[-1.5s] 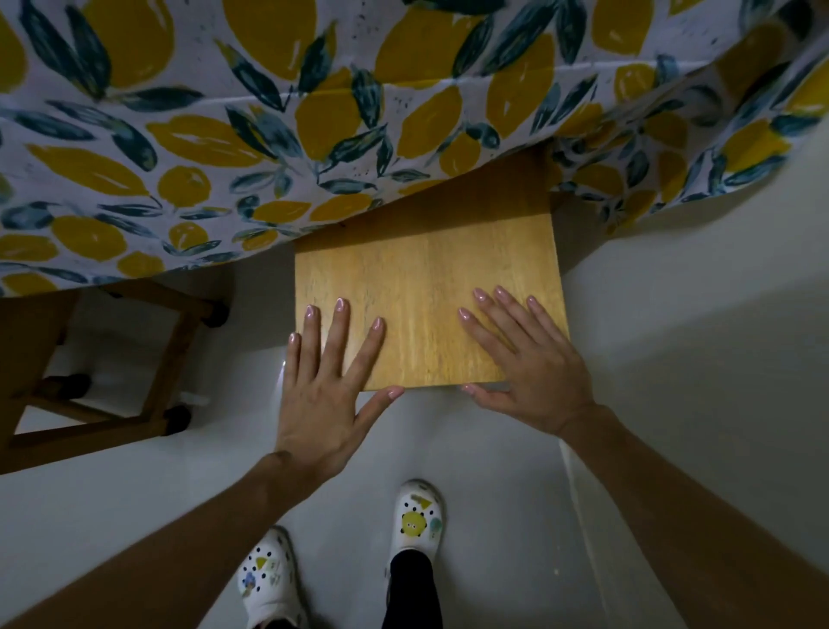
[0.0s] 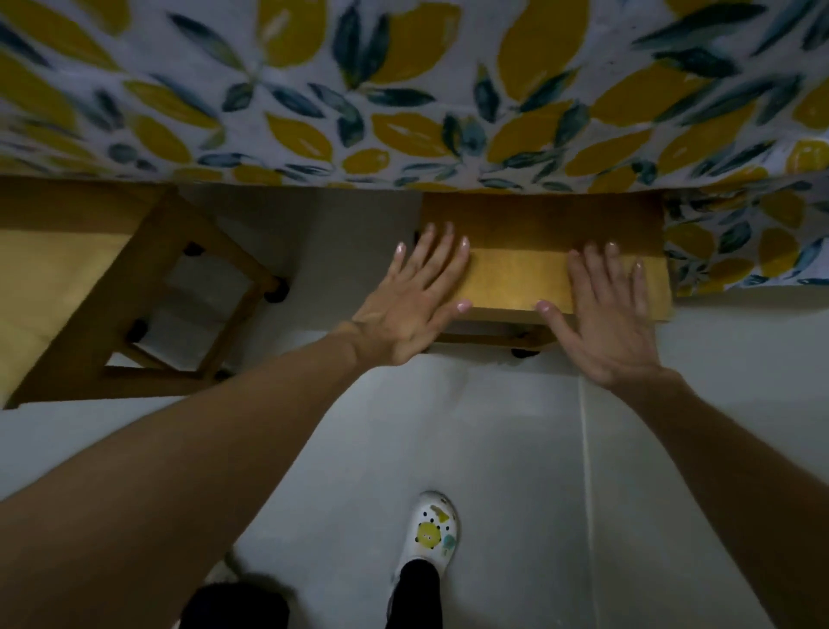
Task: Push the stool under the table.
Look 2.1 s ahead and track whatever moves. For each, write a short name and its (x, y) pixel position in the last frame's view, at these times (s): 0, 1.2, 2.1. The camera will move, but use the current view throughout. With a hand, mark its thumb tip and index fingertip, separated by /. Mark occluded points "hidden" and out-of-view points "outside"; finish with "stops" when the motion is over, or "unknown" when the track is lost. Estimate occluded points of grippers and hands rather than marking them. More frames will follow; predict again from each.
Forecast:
square wooden stool: (541, 253) (304, 296) (304, 296)
square wooden stool: (91, 285) (55, 248) (35, 269)
left hand: (465, 296)/(463, 238) outside outside
right hand: (545, 298)/(577, 245) outside outside

